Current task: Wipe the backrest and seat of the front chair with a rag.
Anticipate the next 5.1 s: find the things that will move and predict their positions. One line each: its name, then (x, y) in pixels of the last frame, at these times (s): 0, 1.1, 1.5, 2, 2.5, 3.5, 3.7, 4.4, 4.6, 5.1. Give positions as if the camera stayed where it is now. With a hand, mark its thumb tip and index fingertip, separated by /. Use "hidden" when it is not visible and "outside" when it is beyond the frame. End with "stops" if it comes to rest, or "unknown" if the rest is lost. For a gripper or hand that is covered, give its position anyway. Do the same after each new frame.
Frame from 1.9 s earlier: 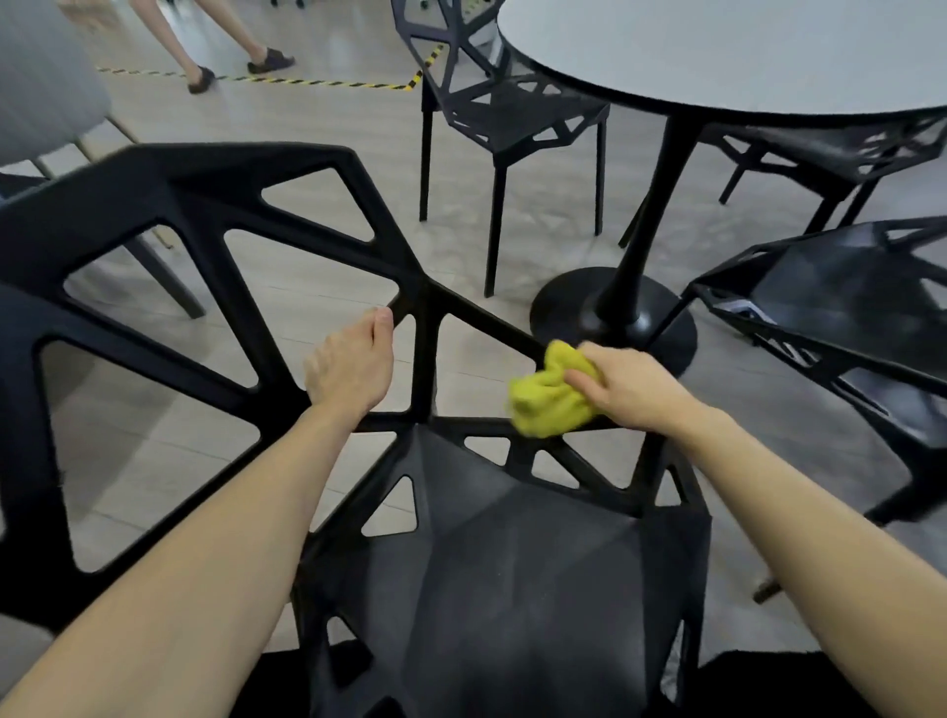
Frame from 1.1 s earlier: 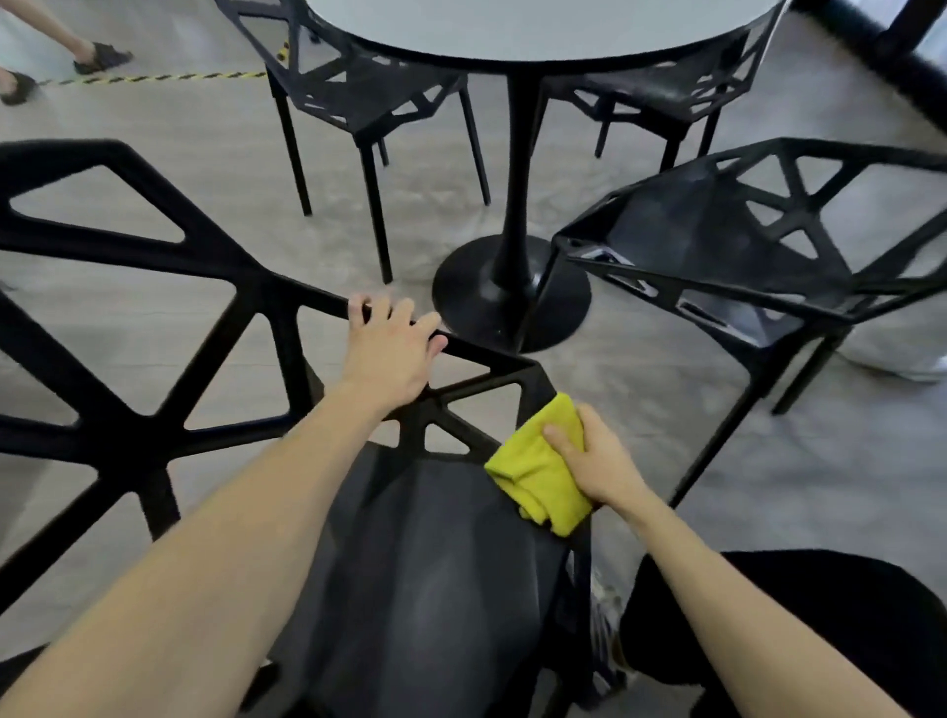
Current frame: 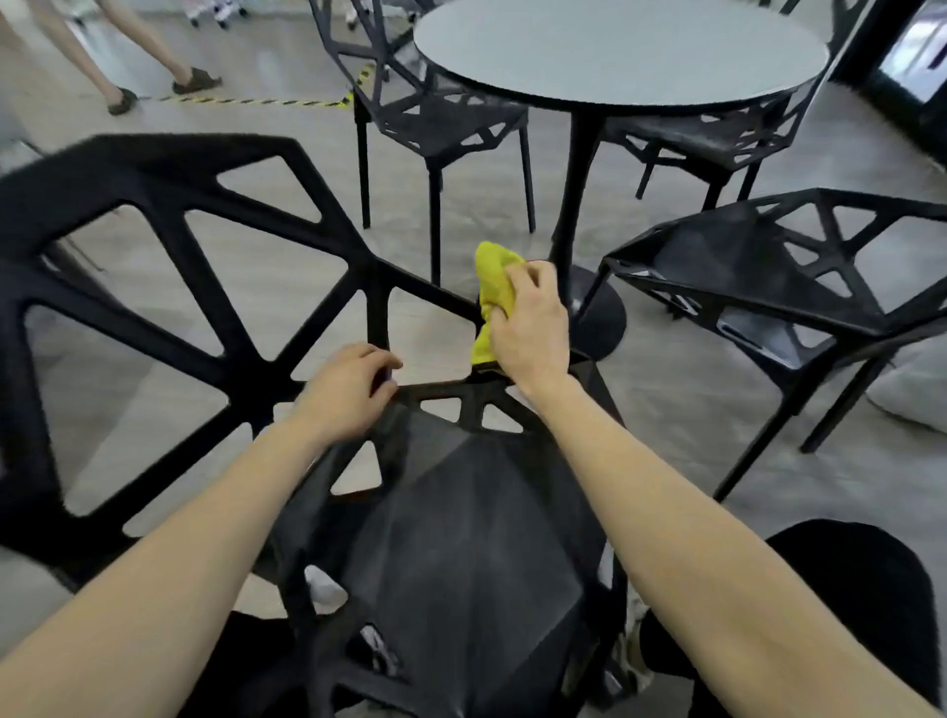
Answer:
yellow rag: (494, 296) (357, 303) (361, 297) (358, 300) (356, 306) (351, 425) (299, 440) (352, 449) (394, 360) (421, 386)
black lattice chair: (363, 437) (322, 434) (321, 436) (321, 435) (323, 437) (328, 455) (329, 449) (320, 461) (322, 450) (344, 436)
left hand: (391, 381)/(396, 367) (293, 396)/(300, 322) (294, 403)/(299, 327) (295, 404)/(302, 327) (293, 410)/(301, 328) (213, 449)/(207, 436) (203, 458)/(207, 438) (222, 460)/(201, 436) (293, 476)/(300, 407) (340, 409)/(326, 380)
right hand: (503, 314)/(506, 289) (384, 260)/(382, 241) (389, 259)/(386, 240) (379, 270)/(368, 249) (381, 287)/(369, 265) (379, 406)/(356, 385) (311, 414)/(285, 393) (372, 411)/(360, 384) (393, 401)/(369, 379) (403, 427)/(383, 409)

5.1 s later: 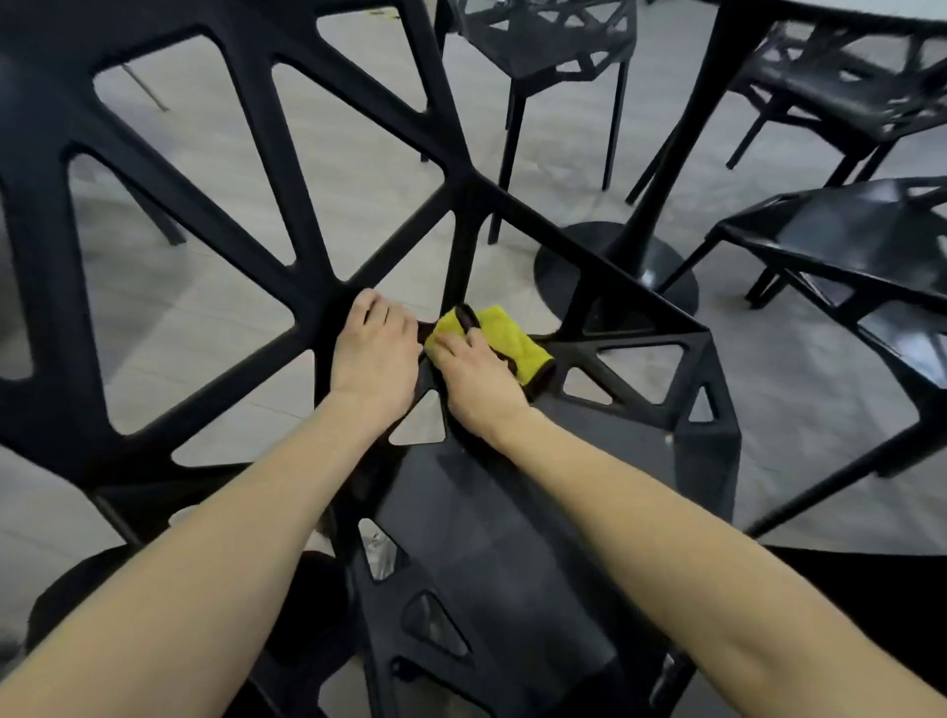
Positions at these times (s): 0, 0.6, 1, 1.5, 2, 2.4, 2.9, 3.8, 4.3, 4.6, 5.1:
yellow rag: (496, 340) (560, 338) (544, 350) (623, 375) (718, 404) (652, 460) (641, 406) (576, 339) (576, 423) (578, 422) (549, 365)
black lattice chair: (407, 385) (429, 382) (429, 383) (430, 394) (454, 391) (449, 393) (415, 402) (421, 341) (414, 398) (415, 417) (425, 327)
left hand: (408, 353)/(392, 318) (399, 366)/(390, 325) (407, 375)/(397, 318) (481, 398)/(488, 361) (530, 405)/(523, 360) (521, 408)/(524, 358) (498, 432)/(512, 404) (521, 340)/(525, 329) (431, 467)/(439, 439) (395, 580)/(346, 607) (316, 450)/(278, 481)
right hand: (470, 384)/(449, 360) (554, 382)/(531, 370) (534, 388)/(500, 366) (594, 415)/(557, 385) (708, 459)/(668, 422) (649, 507)/(600, 484) (634, 439)/(622, 391) (619, 328)/(648, 324) (598, 448)/(587, 413) (564, 457)/(542, 404) (527, 389)/(519, 348)

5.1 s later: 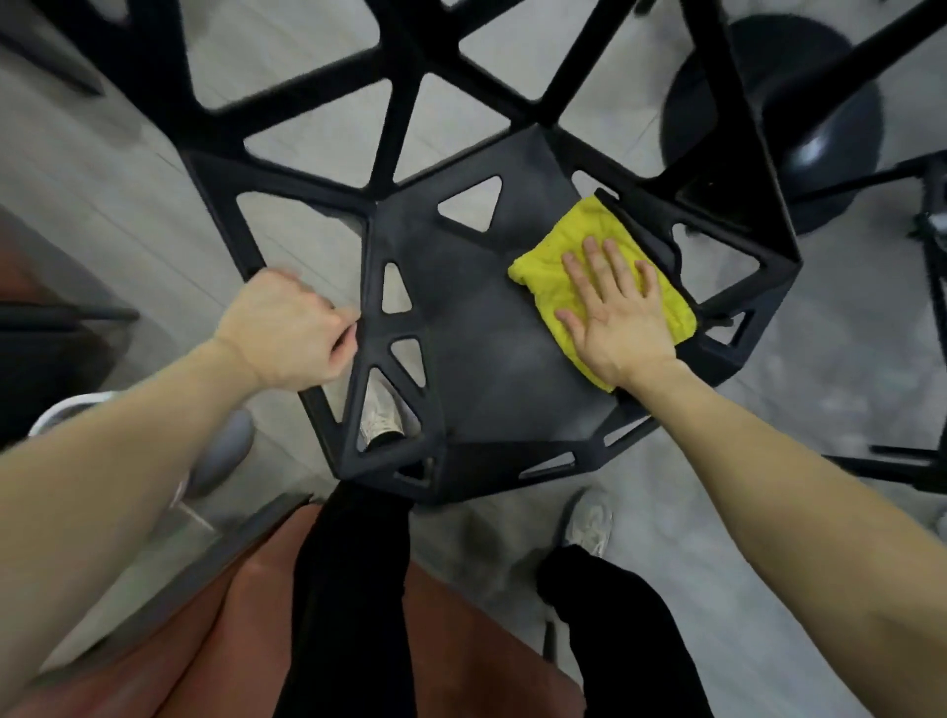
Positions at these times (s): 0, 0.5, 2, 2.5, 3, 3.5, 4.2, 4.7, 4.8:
yellow rag: (595, 287) (583, 230) (429, 343) (422, 330) (447, 241) (450, 276) (552, 170) (555, 144) (487, 143)
black lattice chair: (481, 200) (486, 139) (485, 146) (484, 151) (484, 139) (475, 129) (489, 130) (483, 120) (478, 108)
left hand: (342, 315)/(308, 332) (360, 245)/(327, 225) (341, 234)/(323, 217) (339, 240)/(323, 220) (328, 245)/(325, 232) (326, 241)/(326, 223) (329, 245)/(323, 220) (330, 247)/(327, 216) (335, 247)/(330, 216)
right hand: (560, 305)/(574, 253) (552, 254)/(551, 186) (405, 391)/(397, 329) (376, 358)/(406, 299) (413, 265)/(424, 215) (423, 301)/(428, 249) (516, 200)/(528, 145) (521, 160)/(553, 100) (445, 165)/(467, 108)

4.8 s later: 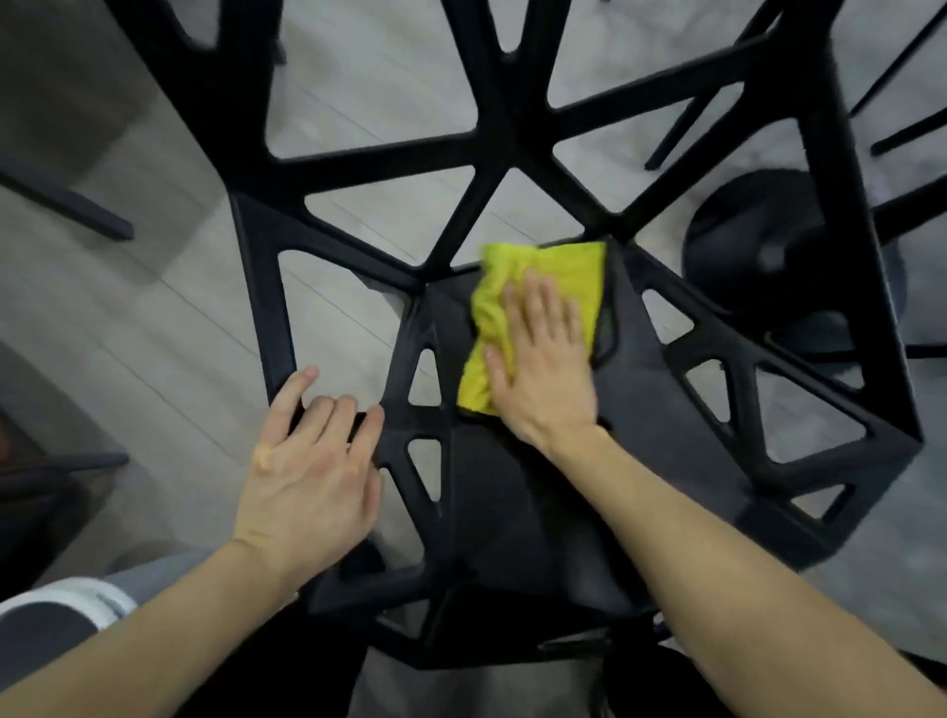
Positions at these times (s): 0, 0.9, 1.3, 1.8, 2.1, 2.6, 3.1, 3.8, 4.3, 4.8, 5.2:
yellow rag: (533, 318) (580, 276) (454, 450) (451, 378) (426, 457) (434, 444) (477, 542) (423, 403) (389, 550) (392, 522) (436, 499)
black lattice chair: (525, 289) (526, 327) (546, 332) (544, 330) (542, 337) (541, 332) (542, 324) (547, 327) (542, 331) (538, 352) (547, 338)
left hand: (362, 447)/(358, 405) (319, 359)/(303, 371) (333, 353)/(316, 366) (322, 364)/(281, 293) (309, 381)/(332, 364) (303, 384)/(337, 368) (306, 366)/(337, 364) (303, 360)/(341, 345) (304, 358)/(342, 360) (298, 451)/(330, 460) (302, 373)/(326, 397)
right hand: (487, 341)/(510, 283) (554, 299)/(575, 239) (443, 460)/(440, 397) (417, 383)/(433, 324) (392, 478)/(406, 410) (411, 446)/(421, 393) (450, 563)/(454, 496) (398, 414)/(407, 363) (328, 575)/(354, 506) (333, 561)/(398, 490) (451, 502)/(461, 480)

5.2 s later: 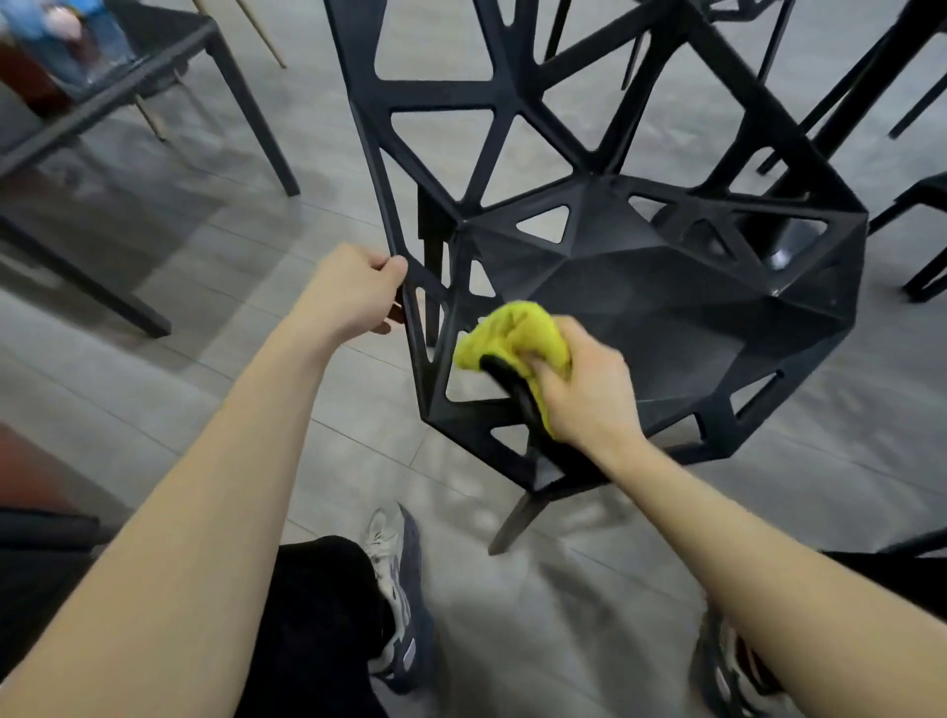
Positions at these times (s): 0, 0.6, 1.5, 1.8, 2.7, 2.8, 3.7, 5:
yellow rag: (515, 352) (471, 306) (471, 288) (393, 110) (483, 370) (491, 385) (452, 412) (520, 419)
left hand: (391, 257)/(407, 290) (393, 263)/(406, 294) (402, 305)/(409, 269) (377, 232)/(376, 189) (396, 268)/(416, 258) (396, 270)/(417, 260) (401, 291)/(414, 304) (411, 407)/(434, 404)
right hand: (530, 348)/(533, 329) (490, 336)/(459, 282) (504, 316)/(456, 277) (424, 175)/(387, 117) (507, 444)/(449, 397) (507, 453)/(457, 405) (442, 496)/(432, 436) (474, 459)/(470, 410)

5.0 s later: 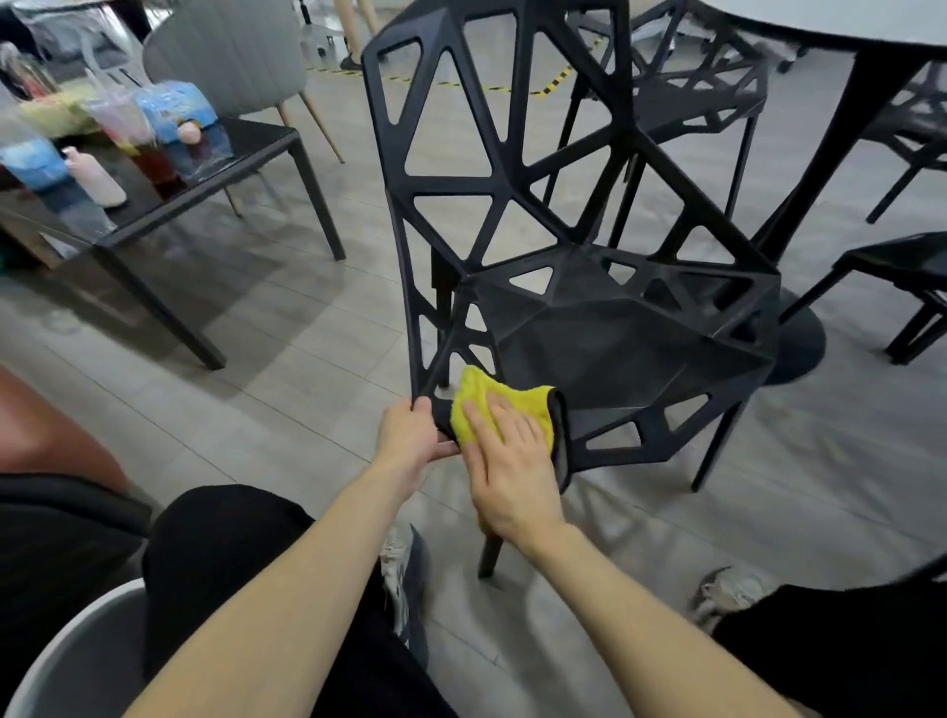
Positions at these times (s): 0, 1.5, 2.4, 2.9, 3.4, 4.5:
yellow rag: (503, 412) (503, 412) (476, 330) (497, 405) (649, 376) (629, 426)
black lattice chair: (555, 274) (533, 279) (534, 276) (535, 275) (529, 274) (535, 298)
left hand: (420, 405)/(439, 406) (408, 407)/(425, 419) (407, 414)/(426, 420) (393, 392)/(412, 404) (427, 422)/(389, 405) (503, 507)/(542, 474)
right hand: (465, 440)/(465, 404) (481, 454)/(469, 417) (440, 351)/(443, 320) (469, 414)/(475, 391) (615, 375)/(636, 350) (598, 442)/(598, 406)

